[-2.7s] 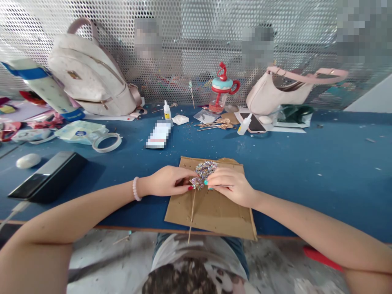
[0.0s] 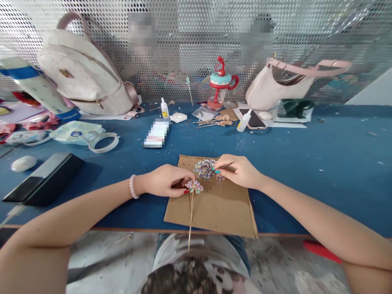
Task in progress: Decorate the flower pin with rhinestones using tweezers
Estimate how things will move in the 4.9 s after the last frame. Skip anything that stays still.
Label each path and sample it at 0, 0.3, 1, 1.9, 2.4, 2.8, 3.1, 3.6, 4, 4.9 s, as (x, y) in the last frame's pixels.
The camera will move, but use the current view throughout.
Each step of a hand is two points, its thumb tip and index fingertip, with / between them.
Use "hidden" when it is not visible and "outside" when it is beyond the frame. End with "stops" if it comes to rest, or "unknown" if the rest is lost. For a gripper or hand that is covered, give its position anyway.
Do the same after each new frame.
metal tweezers: (224, 167) (225, 165) (224, 165) (224, 166) (223, 166) (223, 165) (226, 163) (230, 159) (229, 160) (229, 163)
right hand: (218, 170)/(215, 172) (219, 168)/(215, 169) (218, 168)/(215, 170) (218, 167)/(215, 170) (218, 168)/(215, 171) (218, 168)/(215, 169) (220, 166)/(216, 166) (225, 165)/(222, 165) (223, 165)/(221, 166) (222, 165)/(219, 167)

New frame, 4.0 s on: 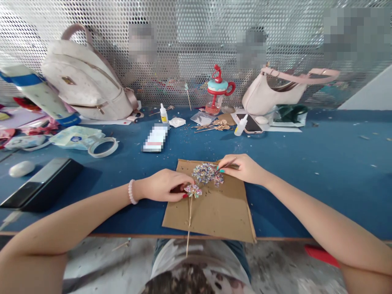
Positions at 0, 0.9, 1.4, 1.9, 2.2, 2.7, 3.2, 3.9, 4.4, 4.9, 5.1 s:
rhinestone flower pin with gold stem: (193, 191) (193, 191) (191, 185) (192, 180) (193, 180) (194, 183) (195, 189) stops
metal tweezers: (227, 164) (227, 167) (228, 163) (228, 162) (228, 162) (228, 164) (227, 168) (226, 170) (229, 170) (227, 174) (227, 174)
left hand: (184, 194)/(193, 187) (183, 194)/(193, 187) (182, 188)/(192, 182) (183, 182)/(192, 174) (186, 183)/(191, 176) (186, 183)/(190, 180) (186, 189)/(195, 183) stops
right hand: (221, 169)/(219, 170) (220, 169)/(218, 171) (222, 168)/(219, 169) (222, 168)/(219, 169) (222, 168)/(219, 169) (222, 169)/(219, 170) (220, 172)/(216, 173) (219, 173)/(215, 175) (222, 173)/(219, 176) (221, 177)/(219, 180) (221, 178)/(219, 181)

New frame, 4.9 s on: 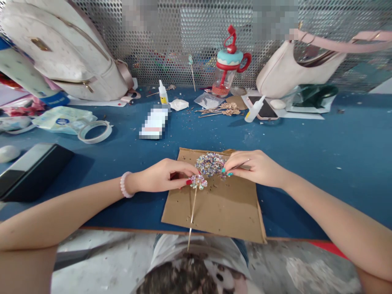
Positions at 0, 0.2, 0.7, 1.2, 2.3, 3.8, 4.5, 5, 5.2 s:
metal tweezers: (236, 167) (236, 166) (236, 167) (236, 166) (235, 168) (235, 167) (228, 169) (223, 172) (223, 172)
right hand: (229, 170)/(226, 173) (229, 171)/(226, 174) (228, 170)/(225, 174) (228, 170)/(225, 174) (227, 171)/(224, 174) (227, 170)/(224, 174) (214, 173)/(212, 176) (212, 174)/(210, 178) (212, 174)/(210, 178)

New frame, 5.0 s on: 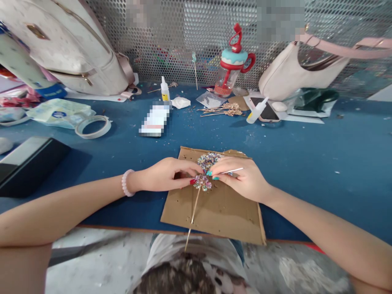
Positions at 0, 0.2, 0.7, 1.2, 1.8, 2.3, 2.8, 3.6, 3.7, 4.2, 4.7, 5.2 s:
metal tweezers: (225, 172) (225, 172) (228, 173) (228, 177) (227, 178) (228, 179) (228, 180) (227, 180) (227, 180) (227, 179) (233, 174) (234, 166)
right hand: (214, 174)/(212, 179) (214, 175)/(212, 179) (216, 176)/(213, 180) (216, 178)/(213, 182) (215, 178)/(212, 182) (216, 179)/(212, 183) (217, 180)/(213, 183) (215, 179)/(211, 182) (215, 179)/(211, 182) (215, 179)/(211, 182) (220, 173)/(217, 177) (226, 168)/(223, 171)

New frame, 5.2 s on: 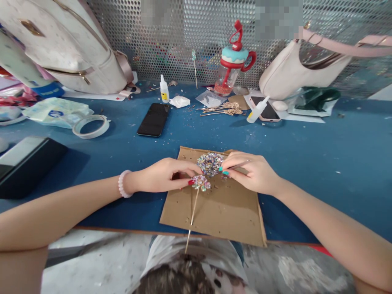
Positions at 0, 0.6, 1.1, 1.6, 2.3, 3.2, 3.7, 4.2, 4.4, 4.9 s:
metal tweezers: (234, 167) (235, 169) (235, 168) (235, 169) (228, 174) (226, 177) (225, 177) (225, 176) (226, 177) (236, 158)
left hand: (192, 182)/(202, 176) (191, 183)/(202, 178) (192, 182)/(202, 178) (191, 182)/(202, 178) (192, 182)/(203, 175) (192, 182)/(202, 177) (193, 182)/(203, 177) (192, 182)/(203, 177) (193, 182)/(203, 177) (191, 174)/(201, 165)
right hand: (226, 168)/(223, 172) (226, 171)/(224, 175) (227, 171)/(224, 174) (227, 172)/(224, 175) (216, 175)/(214, 179) (213, 178)/(211, 181) (212, 178)/(210, 182) (213, 177)/(211, 181) (213, 178)/(210, 181) (223, 160)/(219, 161)

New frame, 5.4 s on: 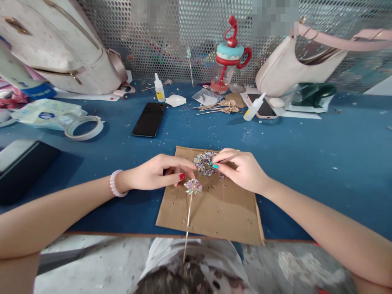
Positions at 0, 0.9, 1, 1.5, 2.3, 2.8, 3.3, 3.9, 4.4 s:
metal tweezers: (225, 160) (222, 169) (222, 169) (222, 169) (223, 169) (226, 168) (220, 174) (223, 173) (220, 179)
left hand: (183, 176)/(198, 170) (185, 183)/(199, 174) (185, 182)/(198, 174) (185, 182)/(199, 174) (185, 182)/(198, 174) (186, 182)/(199, 173) (186, 182)/(201, 174) (185, 182)/(199, 175) (182, 187)/(195, 179)
right hand: (216, 162)/(212, 165) (213, 171)/(211, 174) (213, 171)/(211, 175) (213, 172)/(211, 177) (214, 171)/(212, 176) (215, 171)/(213, 175) (207, 178)/(204, 183) (209, 177)/(207, 180) (211, 181)/(209, 185)

